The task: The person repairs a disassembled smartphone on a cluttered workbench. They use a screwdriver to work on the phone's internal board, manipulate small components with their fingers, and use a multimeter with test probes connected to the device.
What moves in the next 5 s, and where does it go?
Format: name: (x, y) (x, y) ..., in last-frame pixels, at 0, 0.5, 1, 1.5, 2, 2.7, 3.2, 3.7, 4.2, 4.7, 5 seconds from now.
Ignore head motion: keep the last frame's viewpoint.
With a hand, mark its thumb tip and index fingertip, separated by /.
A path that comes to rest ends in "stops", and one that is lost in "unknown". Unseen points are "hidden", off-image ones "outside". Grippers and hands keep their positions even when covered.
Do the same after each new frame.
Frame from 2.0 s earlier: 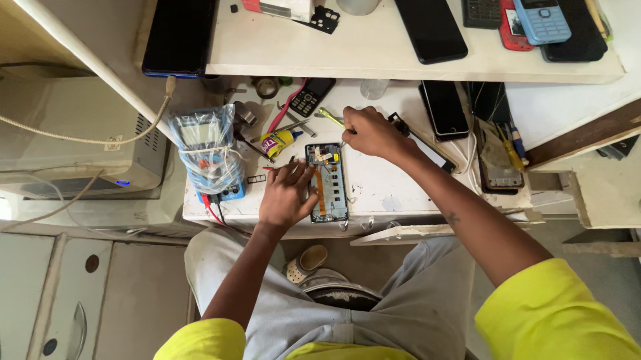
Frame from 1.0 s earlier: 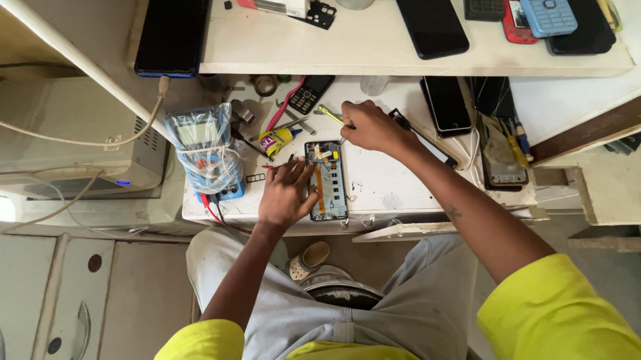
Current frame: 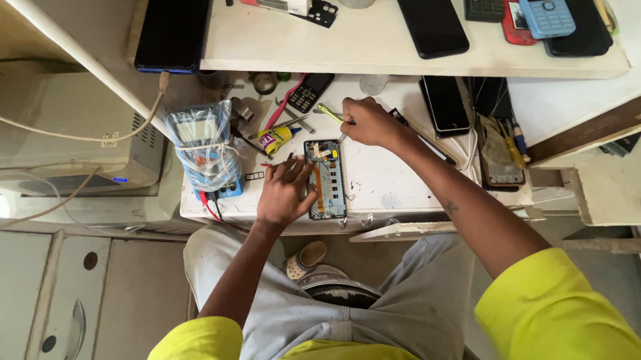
right hand: (340, 128)/(349, 121) (335, 126)/(338, 129) (337, 137)/(334, 136) (334, 126)/(339, 132) (342, 133)/(341, 131) (337, 132)/(342, 132) (337, 135)/(330, 129) (329, 121)/(330, 112) (327, 124)/(337, 126) (326, 137)/(323, 121) (339, 127)/(346, 131)

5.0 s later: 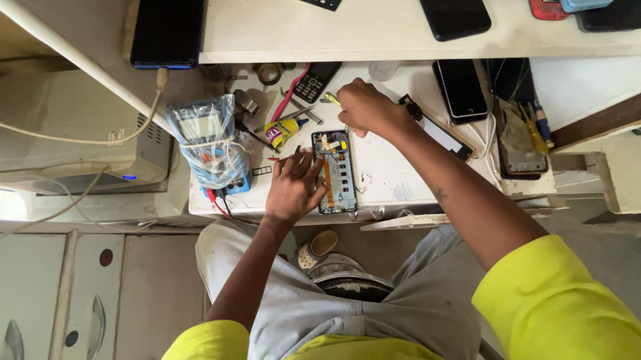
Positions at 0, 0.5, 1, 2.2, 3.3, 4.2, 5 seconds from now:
right hand: (347, 116)/(355, 120) (343, 124)/(342, 107) (336, 129)/(337, 110) (345, 125)/(348, 117) (351, 126)/(341, 114) (343, 119)/(343, 105) (345, 116)/(350, 112)

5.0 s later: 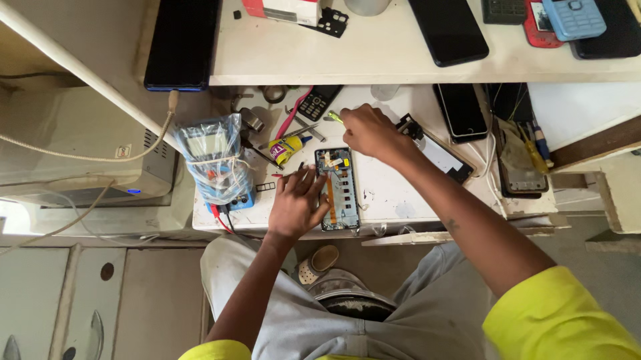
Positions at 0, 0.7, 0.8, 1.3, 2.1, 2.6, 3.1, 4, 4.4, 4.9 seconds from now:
right hand: (347, 133)/(353, 129) (343, 138)/(346, 129) (346, 134)/(344, 125) (347, 144)/(343, 124) (351, 143)/(334, 134) (354, 142)/(340, 132) (345, 139)/(350, 141) (346, 132)/(344, 130) (341, 137)/(342, 122) (346, 138)/(342, 128)

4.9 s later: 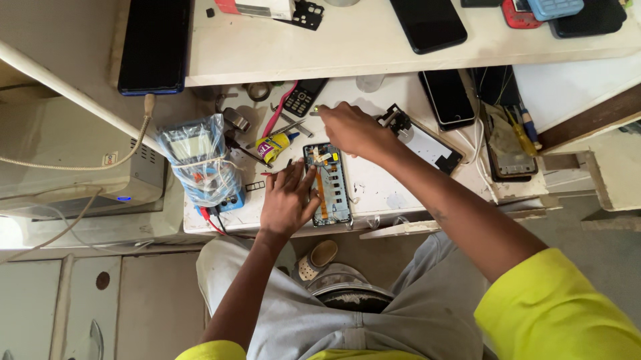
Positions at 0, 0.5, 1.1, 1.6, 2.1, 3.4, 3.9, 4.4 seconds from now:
right hand: (335, 132)/(331, 122) (329, 133)/(326, 108) (336, 136)/(327, 113) (327, 129)/(337, 128) (327, 126)/(329, 116) (337, 126)/(339, 126) (330, 134)/(329, 118) (330, 127)/(328, 120)

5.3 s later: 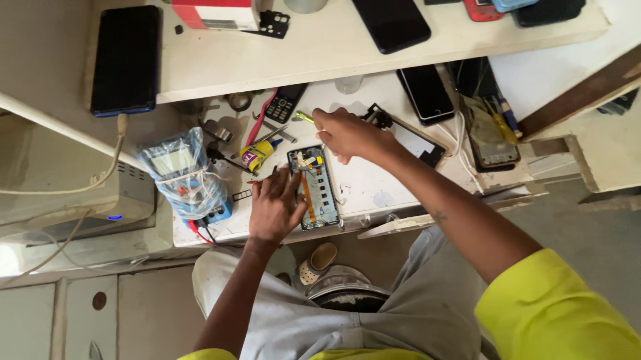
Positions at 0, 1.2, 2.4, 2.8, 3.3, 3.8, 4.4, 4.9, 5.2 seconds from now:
silver precision screwdriver: (322, 136) (363, 158) stops
thin metal pry tool: hidden (334, 115) (334, 115) (344, 109) (371, 138) (371, 157) (366, 143) (369, 142) (364, 138)
right hand: (321, 137)/(328, 134) (366, 165)/(371, 163) (361, 121)/(350, 110) (367, 123)/(360, 120) (367, 160)/(367, 157) (363, 164)/(367, 160) (347, 152)/(351, 148) (352, 154)/(353, 150) (345, 150)/(347, 149)

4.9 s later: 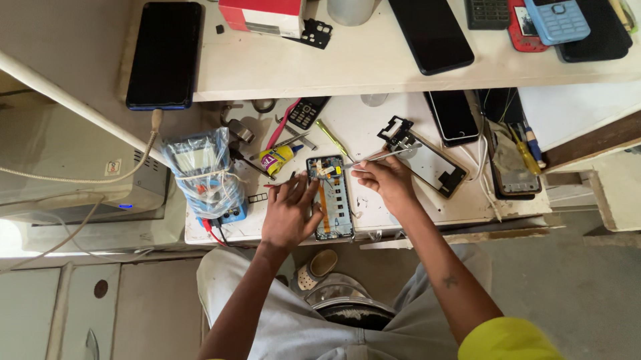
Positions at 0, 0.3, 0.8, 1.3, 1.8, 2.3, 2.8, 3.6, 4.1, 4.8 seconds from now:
thin metal pry tool: (385, 155) (380, 150) (383, 147) (379, 145) (385, 147) (386, 145) (371, 180) (370, 179) (366, 190) (364, 196)
right hand: (366, 164)/(367, 161) (359, 161)/(362, 160) (366, 156)/(367, 155) (363, 155)/(364, 154) (368, 153)/(371, 154) (369, 154)/(370, 152) (351, 183)/(357, 184) (349, 183)/(349, 182) (349, 188)/(350, 190) (345, 190)/(344, 191)

